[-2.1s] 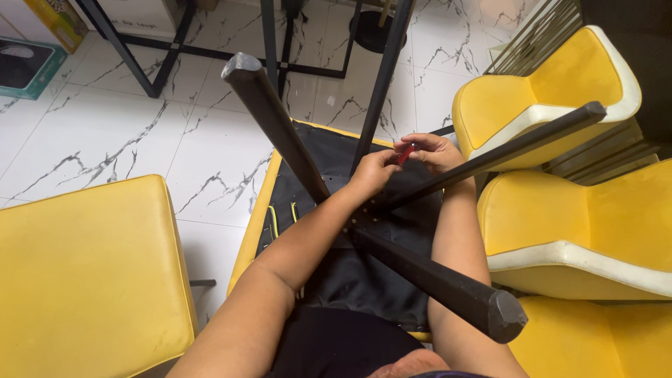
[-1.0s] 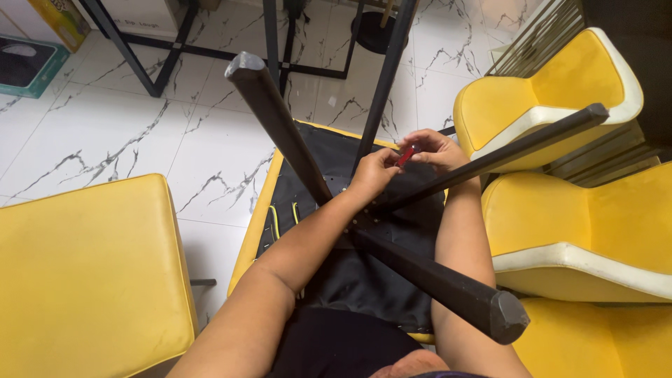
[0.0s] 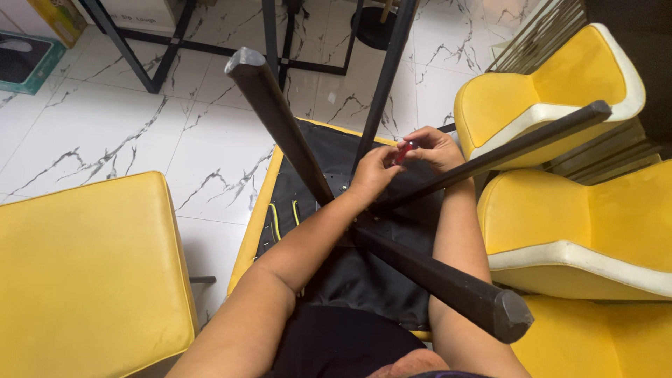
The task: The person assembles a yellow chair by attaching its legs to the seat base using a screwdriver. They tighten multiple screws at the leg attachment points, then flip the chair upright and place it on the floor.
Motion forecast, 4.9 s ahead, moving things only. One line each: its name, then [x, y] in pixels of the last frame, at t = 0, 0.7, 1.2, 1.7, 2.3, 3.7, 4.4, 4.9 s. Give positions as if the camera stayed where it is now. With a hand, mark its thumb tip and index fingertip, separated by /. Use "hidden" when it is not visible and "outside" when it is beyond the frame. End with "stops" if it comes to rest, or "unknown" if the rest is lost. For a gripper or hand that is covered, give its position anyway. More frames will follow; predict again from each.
right hand: [410, 154]/[408, 139] [411, 154]/[408, 141] [411, 159]/[408, 144] [420, 155]/[411, 145] [417, 163]/[407, 150] [431, 130]/[421, 148] [430, 140]/[420, 147] [431, 131]/[422, 138]

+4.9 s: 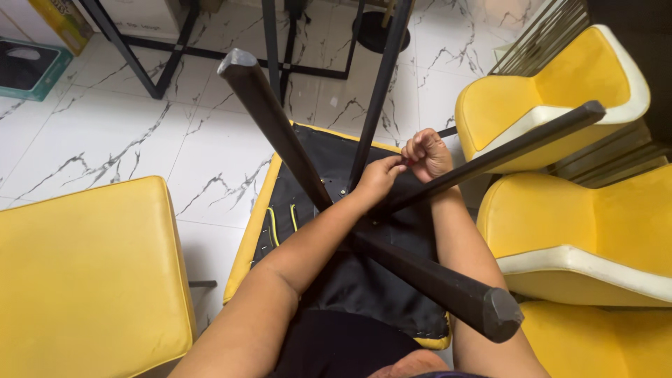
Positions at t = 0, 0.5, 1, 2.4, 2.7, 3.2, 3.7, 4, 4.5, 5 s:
red-handled screwdriver: [405, 161] [400, 169] [408, 163] [407, 156] [397, 163] [400, 177] [397, 176] stops
left hand: [405, 167]/[404, 158] [405, 179]/[406, 171] [408, 171]/[411, 164] [406, 170]/[404, 161] [401, 172]/[403, 165] [387, 153]/[361, 129] [369, 143]/[373, 154] stops
right hand: [430, 135]/[421, 142] [420, 150]/[410, 152] [434, 122]/[424, 141] [427, 157]/[416, 146] [403, 166]/[406, 162] [409, 179]/[420, 175] [402, 178]/[398, 174] [402, 185]/[403, 178] [410, 184]/[406, 183] [401, 175]/[402, 174]

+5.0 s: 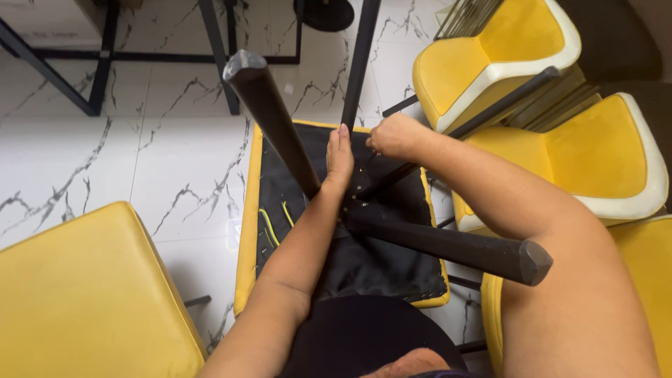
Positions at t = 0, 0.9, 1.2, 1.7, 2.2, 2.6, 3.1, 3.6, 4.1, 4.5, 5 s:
right hand: [380, 150]/[380, 149] [381, 159]/[373, 149] [378, 158]/[374, 144] [384, 161]/[386, 149] [384, 156]/[386, 157] [391, 166]/[388, 158] [376, 162]/[382, 152] [373, 153]/[381, 152] [380, 148]/[379, 148] [390, 148]/[394, 150] [369, 145]/[379, 144]

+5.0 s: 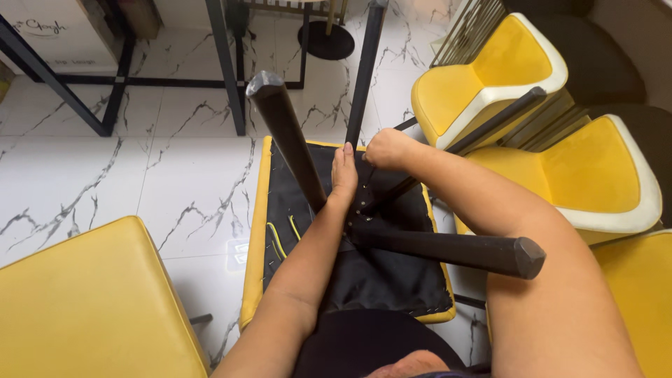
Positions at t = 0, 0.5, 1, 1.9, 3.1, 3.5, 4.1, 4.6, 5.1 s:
red-handled screwdriver: [373, 168] [378, 168] [371, 171] [378, 174] [380, 166] [363, 175] [336, 169] [329, 166] [330, 168]
left hand: [347, 145]/[349, 151] [347, 145]/[349, 150] [347, 145]/[350, 152] [347, 146]/[351, 157] [364, 159]/[341, 143] [302, 210]/[301, 203] [300, 191]/[303, 182] [301, 195]/[302, 188] [305, 193]/[305, 189]
right hand: [370, 161]/[380, 160] [387, 167]/[390, 161] [371, 163]/[383, 164] [384, 165]/[388, 166] [383, 174]/[384, 162] [373, 177]/[369, 166] [337, 164]/[336, 155] [329, 162]/[328, 156] [341, 163]/[342, 155]

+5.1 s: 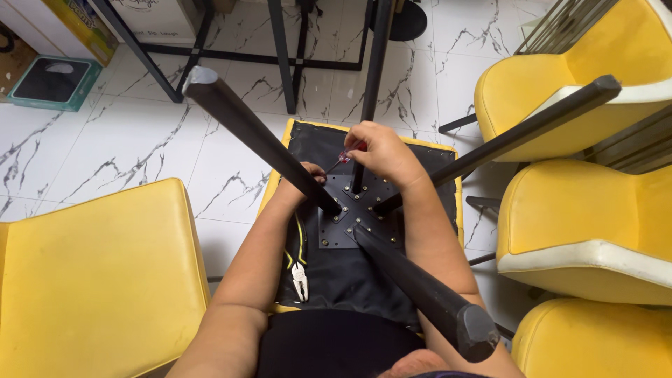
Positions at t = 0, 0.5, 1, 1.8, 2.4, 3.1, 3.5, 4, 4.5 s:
red-handled screwdriver: [344, 158] [356, 160] [353, 159] [345, 157] [339, 158] [330, 158] stops
left hand: [322, 180]/[322, 175] [322, 176]/[321, 172] [324, 176]/[325, 172] [316, 174]/[322, 169] [322, 180]/[322, 173] [333, 167]/[336, 161] [334, 170]/[332, 163] stops
right hand: [348, 154]/[350, 146] [366, 160]/[368, 153] [360, 159]/[364, 150] [349, 154]/[352, 143] [340, 156]/[342, 145] [320, 152]/[335, 139] [331, 156]/[337, 147] [324, 155]/[335, 143] [331, 158]/[334, 150]

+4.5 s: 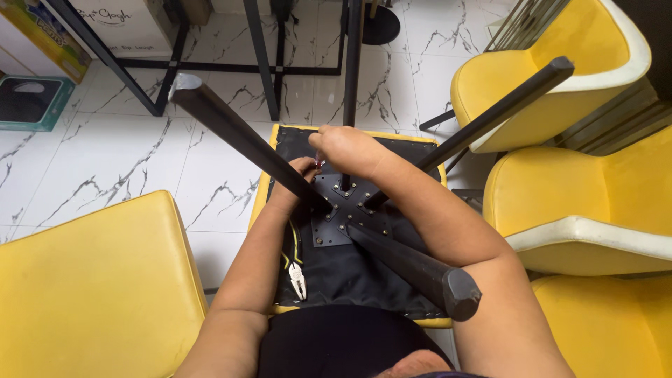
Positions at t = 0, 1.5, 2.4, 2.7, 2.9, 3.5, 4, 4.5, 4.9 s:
right hand: [321, 157]/[323, 149] [316, 161]/[321, 142] [308, 158]/[319, 148] [310, 162]/[313, 148] [306, 155]/[318, 144] [305, 153]/[318, 144] [312, 150]/[320, 141] [316, 149]/[317, 144] [308, 158]/[321, 139]

